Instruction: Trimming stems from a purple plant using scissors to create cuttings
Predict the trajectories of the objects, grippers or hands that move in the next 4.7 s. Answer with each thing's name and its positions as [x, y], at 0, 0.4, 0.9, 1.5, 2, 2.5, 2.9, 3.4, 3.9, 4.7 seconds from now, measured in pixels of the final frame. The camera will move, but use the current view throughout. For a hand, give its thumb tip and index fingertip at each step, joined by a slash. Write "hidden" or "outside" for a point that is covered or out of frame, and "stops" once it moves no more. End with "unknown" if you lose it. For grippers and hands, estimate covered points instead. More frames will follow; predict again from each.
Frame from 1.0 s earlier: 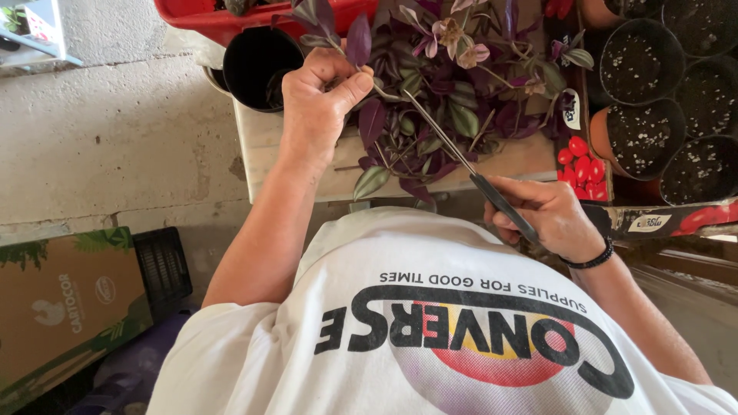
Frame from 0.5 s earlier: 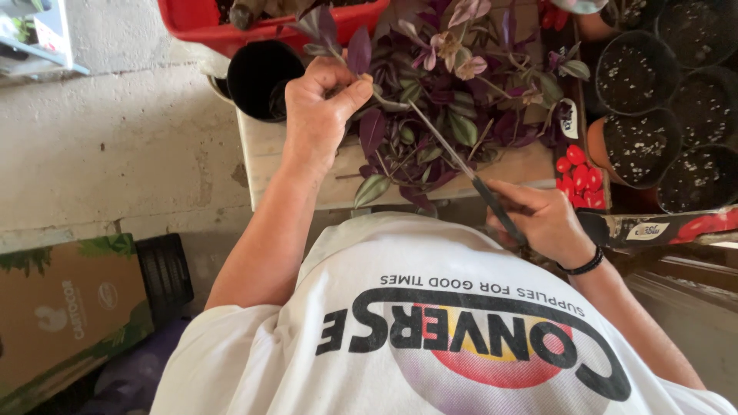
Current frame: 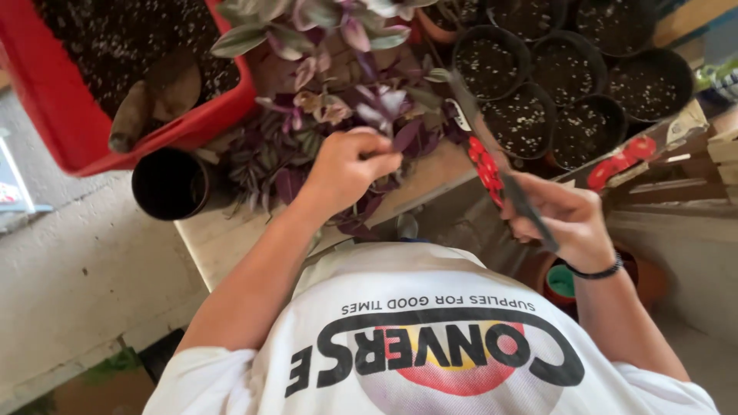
black-handled scissors: [504, 171] [616, 153] [643, 139] [564, 133] [418, 165] [414, 184] [428, 187] [393, 178] [435, 166] [330, 179]
short purple-leaved cutting: [384, 122] [485, 28] hidden hidden hidden hidden hidden hidden hidden hidden
long leafy purple stem: hidden hidden hidden hidden hidden hidden [331, 173] [258, 167] [201, 158] [259, 204]
left hand: [401, 159]/[386, 162] [490, 44]/[479, 54] outside [456, 137]/[461, 124] [260, 209]/[260, 201] [359, 225]/[360, 206] [324, 196]/[312, 194] [253, 183]/[261, 173] [192, 177]/[183, 169] [229, 207]/[207, 187]
right hand: [516, 225]/[512, 179] [624, 206]/[613, 159] [656, 187]/[635, 150] [584, 185]/[563, 147] [442, 212]/[427, 175] [428, 236]/[424, 187] [438, 236]/[436, 189] [417, 221]/[410, 182] [451, 212]/[437, 166] [333, 181]/[319, 169]

